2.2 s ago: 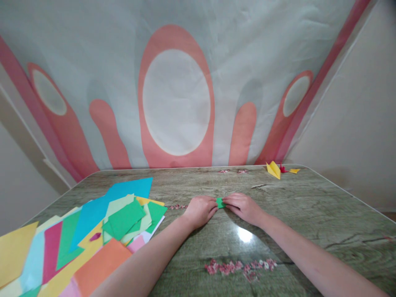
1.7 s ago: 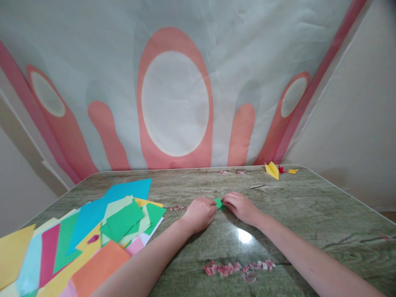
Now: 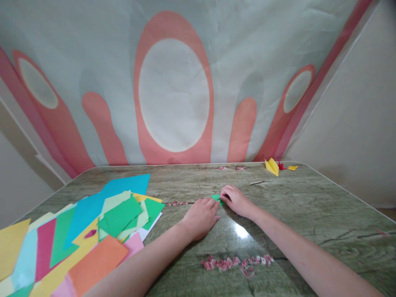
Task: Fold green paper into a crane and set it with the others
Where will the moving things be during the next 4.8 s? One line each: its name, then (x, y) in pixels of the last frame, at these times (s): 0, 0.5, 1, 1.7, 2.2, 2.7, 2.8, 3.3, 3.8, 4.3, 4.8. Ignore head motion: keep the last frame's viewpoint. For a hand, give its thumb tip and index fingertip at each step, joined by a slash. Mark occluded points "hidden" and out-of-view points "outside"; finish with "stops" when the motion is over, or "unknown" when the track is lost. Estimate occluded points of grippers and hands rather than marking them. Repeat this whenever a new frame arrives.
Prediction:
left hand: (221, 219)/(220, 205) (221, 219)/(220, 206) (221, 218)/(220, 207) (221, 218)/(220, 208) (221, 217)/(219, 208) (219, 221)/(220, 210) (218, 219)/(220, 208) (213, 204)/(214, 205) (212, 207)/(213, 204) (214, 211)/(219, 209) (212, 215)/(218, 211)
right hand: (220, 196)/(222, 199) (220, 196)/(223, 199) (220, 196)/(223, 199) (230, 199)/(221, 198) (225, 204)/(221, 204) (226, 204)/(221, 204) (225, 205)/(221, 205) (225, 205)/(221, 204) (226, 207)/(221, 205) (222, 203)/(221, 203) (223, 204)/(221, 205)

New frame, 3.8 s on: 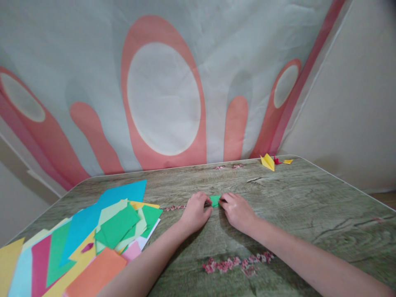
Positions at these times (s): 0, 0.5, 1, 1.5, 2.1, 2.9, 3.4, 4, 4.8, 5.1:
left hand: (210, 208)/(212, 205) (212, 212)/(217, 210) (210, 217)/(217, 213) (209, 220)/(216, 214) (209, 219)/(214, 216) (209, 219)/(212, 217) (209, 219)/(215, 216) (210, 220)/(217, 216) (215, 222)/(217, 213) (216, 223)/(216, 214)
right hand: (224, 207)/(220, 206) (220, 204)/(219, 204) (221, 204)/(219, 205) (223, 208)/(219, 209) (216, 208)/(216, 209) (215, 206)/(214, 208) stops

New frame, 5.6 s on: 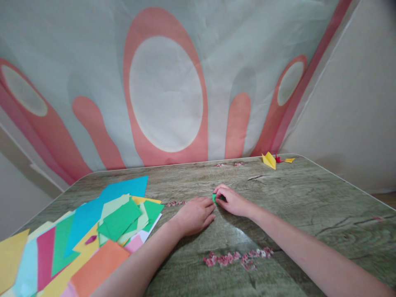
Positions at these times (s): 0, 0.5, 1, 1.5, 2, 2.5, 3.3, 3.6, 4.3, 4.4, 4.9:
left hand: (216, 218)/(217, 210) (216, 217)/(217, 211) (212, 210)/(215, 208) (220, 217)/(222, 206) (219, 216)/(222, 206) (215, 215)/(218, 209) (211, 210)/(217, 200) (212, 211)/(216, 201) (210, 210)/(213, 208) stops
right hand: (218, 200)/(218, 201) (223, 198)/(221, 191) (223, 198)/(222, 189) (223, 198)/(222, 189) (221, 196)/(222, 187) (222, 197)/(223, 187) (221, 198)/(222, 193) (221, 204)/(221, 207) (218, 209)/(214, 208) (218, 208)/(214, 208) (225, 208)/(217, 210)

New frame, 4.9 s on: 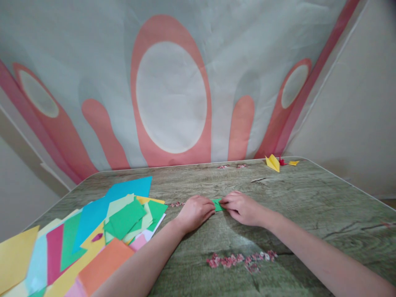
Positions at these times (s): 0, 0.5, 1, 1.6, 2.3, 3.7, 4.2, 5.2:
left hand: (215, 212)/(217, 212) (215, 212)/(215, 211) (217, 206)/(217, 207) (216, 203)/(215, 206) (215, 203)/(214, 206) (214, 202)/(213, 203) (213, 203)/(214, 203) (222, 222)/(219, 203)
right hand: (228, 210)/(220, 211) (237, 212)/(221, 213) (237, 210)/(222, 213) (240, 210)/(220, 211) (241, 212)/(218, 210) (238, 216)/(218, 211) (236, 217)/(220, 213) (234, 216)/(219, 212)

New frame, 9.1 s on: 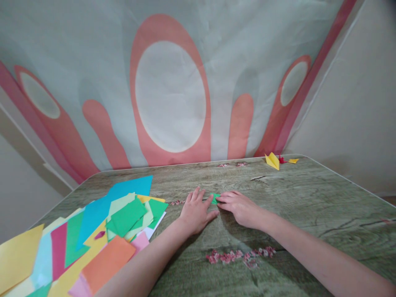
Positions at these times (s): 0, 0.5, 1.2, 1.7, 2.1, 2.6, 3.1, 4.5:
left hand: (219, 212)/(214, 196) (220, 213)/(216, 197) (219, 214)/(215, 200) (215, 208)/(212, 198) (212, 203)/(213, 201) (212, 204)/(213, 190) (213, 205)/(215, 192) (215, 209)/(213, 207)
right hand: (228, 210)/(216, 208) (229, 209)/(216, 207) (228, 209)/(216, 207) (228, 207)/(216, 207) (221, 202)/(218, 194) (217, 203)/(219, 196) (217, 206)/(216, 196) (220, 206)/(219, 208)

